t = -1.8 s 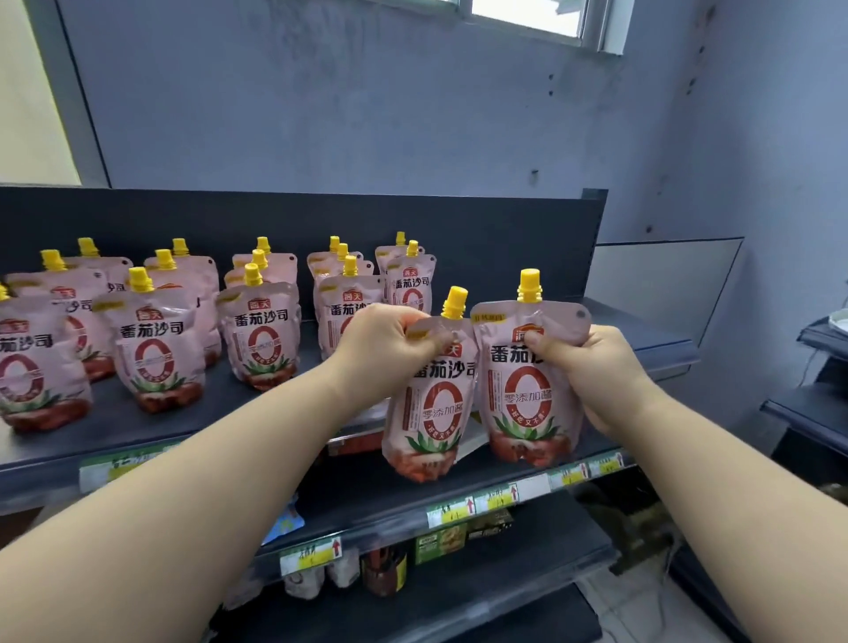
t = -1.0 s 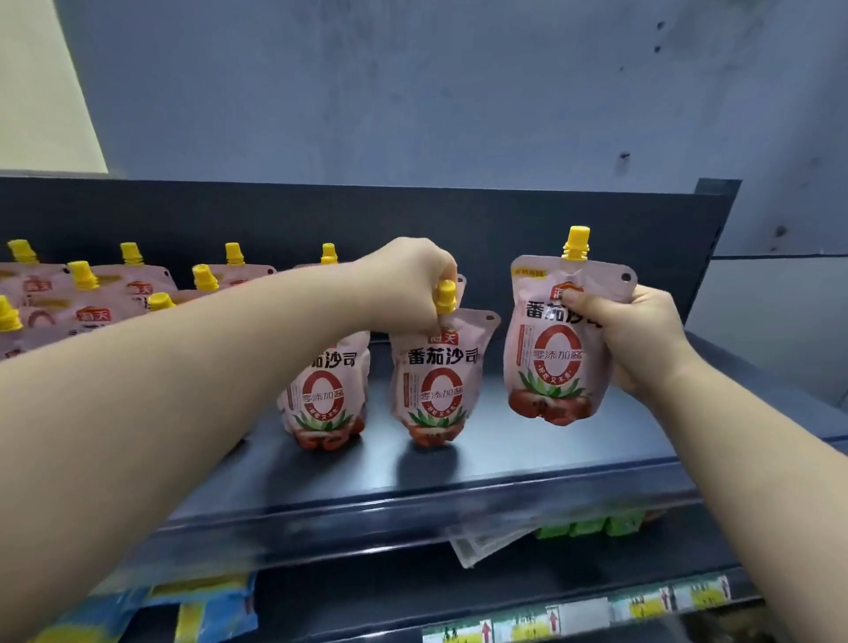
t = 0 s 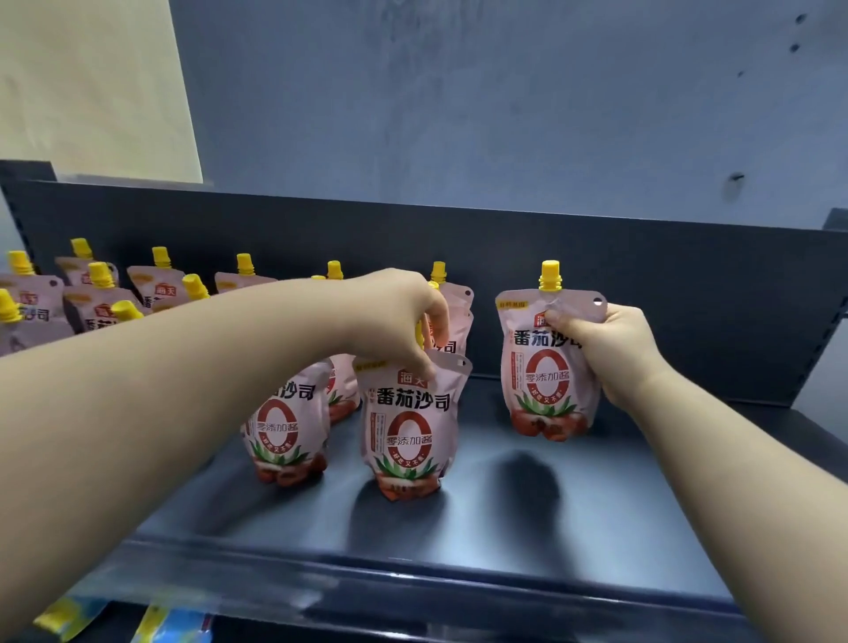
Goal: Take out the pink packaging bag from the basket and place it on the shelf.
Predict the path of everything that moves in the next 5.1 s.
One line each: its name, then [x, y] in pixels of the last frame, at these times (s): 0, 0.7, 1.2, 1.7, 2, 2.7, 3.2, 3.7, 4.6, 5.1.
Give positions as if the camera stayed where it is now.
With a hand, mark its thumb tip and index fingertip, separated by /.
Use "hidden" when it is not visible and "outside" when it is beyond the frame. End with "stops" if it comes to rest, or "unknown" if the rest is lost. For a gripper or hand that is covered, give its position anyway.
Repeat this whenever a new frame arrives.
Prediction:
pink ketchup pouch with yellow cap: [549, 365] [528, 337] [528, 344] [527, 343] [527, 343] [527, 343] [527, 343] hidden hidden hidden
left hand: [448, 375]/[447, 339] [498, 308]/[496, 307] [498, 304]/[498, 303] [515, 312]/[514, 298] [527, 306]/[528, 264] [362, 395]/[382, 281] outside outside outside outside
right hand: [546, 311]/[546, 315] [527, 301]/[528, 297] [530, 313]/[528, 305] [548, 303]/[562, 271] [568, 286]/[570, 244] [389, 372]/[406, 263] outside outside outside outside

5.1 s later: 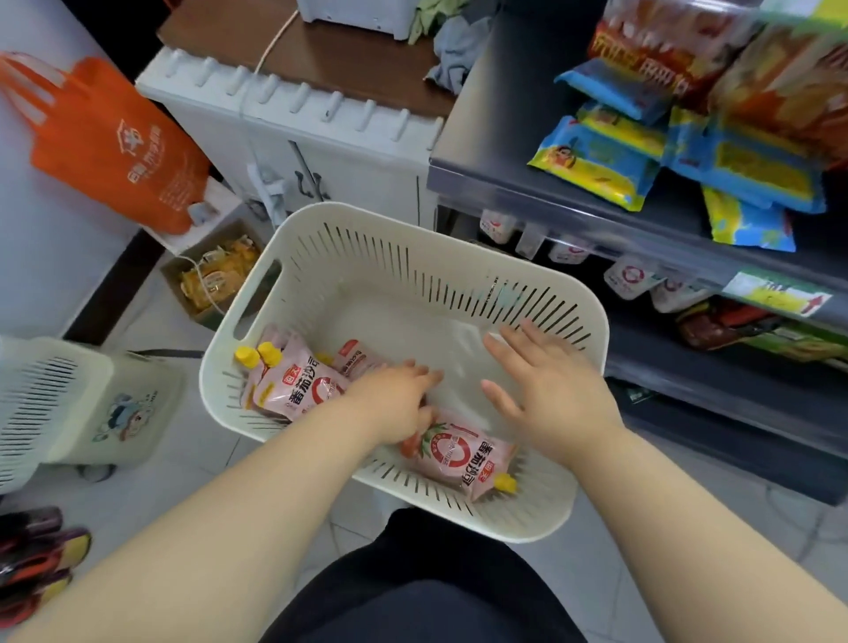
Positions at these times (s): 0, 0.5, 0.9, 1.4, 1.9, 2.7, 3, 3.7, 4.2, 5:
pink ketchup pouch with yellow cap: [457, 453] [468, 459] [449, 425] [417, 352] [407, 336] [363, 282] [372, 282] [380, 324] [382, 346] [394, 319]
pink ketchup pouch with yellow cap: [358, 363] [358, 363] [358, 363] [358, 363] [358, 363] [392, 374] [423, 319] [433, 352] [437, 375] [444, 343]
left hand: [437, 402]/[444, 361] [461, 460]/[473, 433] [470, 404]/[447, 394] [419, 292]/[425, 299] [402, 278]/[411, 295] [367, 245]/[384, 247] [374, 246]/[387, 256] [376, 282]/[386, 296] [364, 321]/[369, 316] [406, 274]/[407, 286]
right hand: [485, 376]/[489, 338] [490, 377]/[501, 357] [502, 330]/[503, 318] [442, 306]/[428, 318] [430, 288]/[424, 314] [419, 379]/[430, 382] [460, 347]/[458, 325] [427, 376]/[434, 349] [422, 357]/[435, 349] [466, 299]/[463, 312]

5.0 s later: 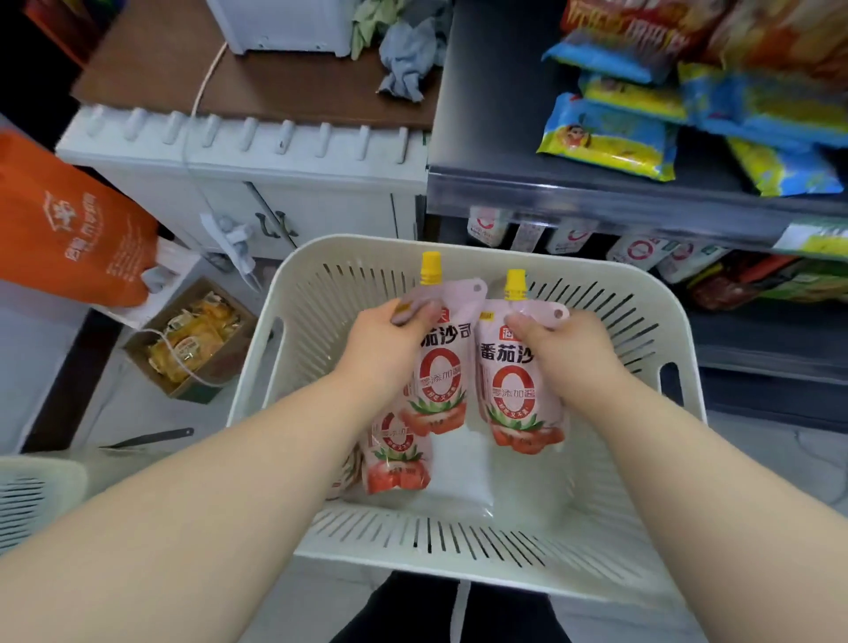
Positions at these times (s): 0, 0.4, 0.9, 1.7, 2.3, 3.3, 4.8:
pink ketchup pouch with yellow cap: [439, 358] [524, 242] hidden hidden hidden hidden hidden
pink ketchup pouch with yellow cap: [518, 377] [736, 300] hidden hidden hidden hidden hidden
left hand: [435, 300]/[439, 314] [545, 110]/[544, 140] unknown
right hand: [508, 314]/[510, 331] [692, 151]/[667, 192] unknown

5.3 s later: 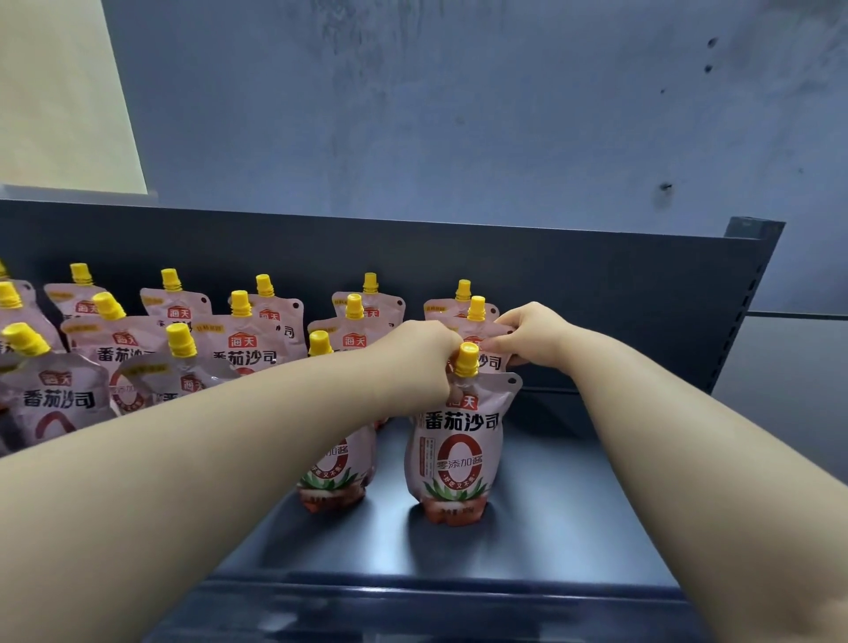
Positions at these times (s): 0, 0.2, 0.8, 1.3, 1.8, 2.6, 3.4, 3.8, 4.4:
left hand: [455, 383]/[457, 379] [459, 386]/[456, 383] [466, 381]/[453, 367] [407, 368]/[407, 294] outside outside outside outside outside
right hand: [476, 344]/[480, 346] [486, 342]/[485, 339] [533, 317]/[528, 319] [536, 316]/[529, 275] [88, 484]/[156, 357] outside outside outside outside

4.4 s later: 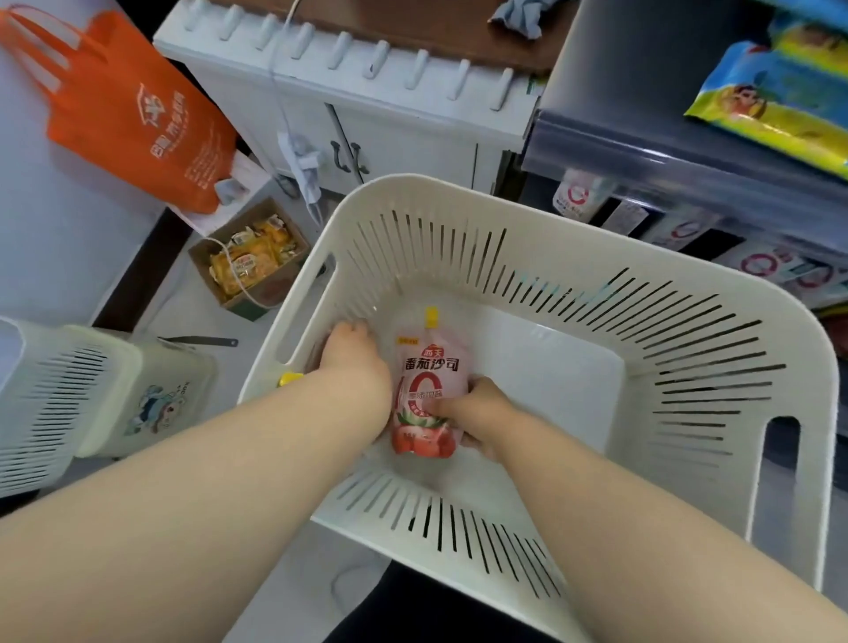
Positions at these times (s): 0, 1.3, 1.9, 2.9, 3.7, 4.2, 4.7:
pink ketchup pouch with yellow cap: hidden [442, 362] [442, 387] [484, 331] [480, 330] [524, 301] hidden
pink ketchup pouch with yellow cap: [429, 395] [522, 386] [522, 405] [559, 339] [558, 342] [628, 319] hidden
left hand: [363, 375]/[372, 343] [450, 381]/[445, 329] [464, 340]/[435, 325] [484, 303]/[472, 302] [480, 328]/[479, 303] [522, 268]/[529, 256] unknown
right hand: [415, 410]/[435, 394] [512, 397]/[516, 357] [511, 362]/[534, 356] [573, 328]/[570, 316] [571, 340]/[576, 320] [642, 292]/[646, 294] unknown

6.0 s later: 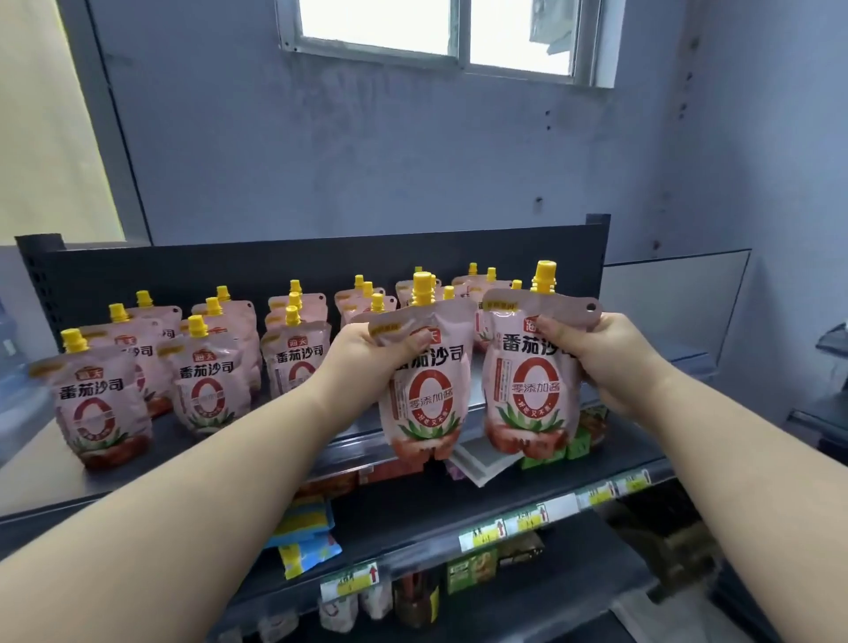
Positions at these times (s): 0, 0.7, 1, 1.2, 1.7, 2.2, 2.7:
pink ketchup pouch with yellow cap: [425, 384] [592, 347] [622, 340] [613, 324] [604, 324] [593, 308] [563, 298]
pink ketchup pouch with yellow cap: [534, 375] [669, 319] [663, 310] [645, 302] [614, 296] [554, 284] [527, 279]
left hand: [430, 331]/[438, 342] [592, 312]/[594, 320] [620, 307]/[621, 313] [612, 293]/[613, 298] [611, 297]/[606, 300] [588, 291]/[584, 290] [554, 284]/[556, 279]
right hand: [536, 318]/[528, 327] [667, 279]/[660, 285] [662, 278]/[657, 284] [644, 269]/[638, 275] [605, 273]/[606, 273] [550, 271]/[547, 270] [520, 279]/[525, 279]

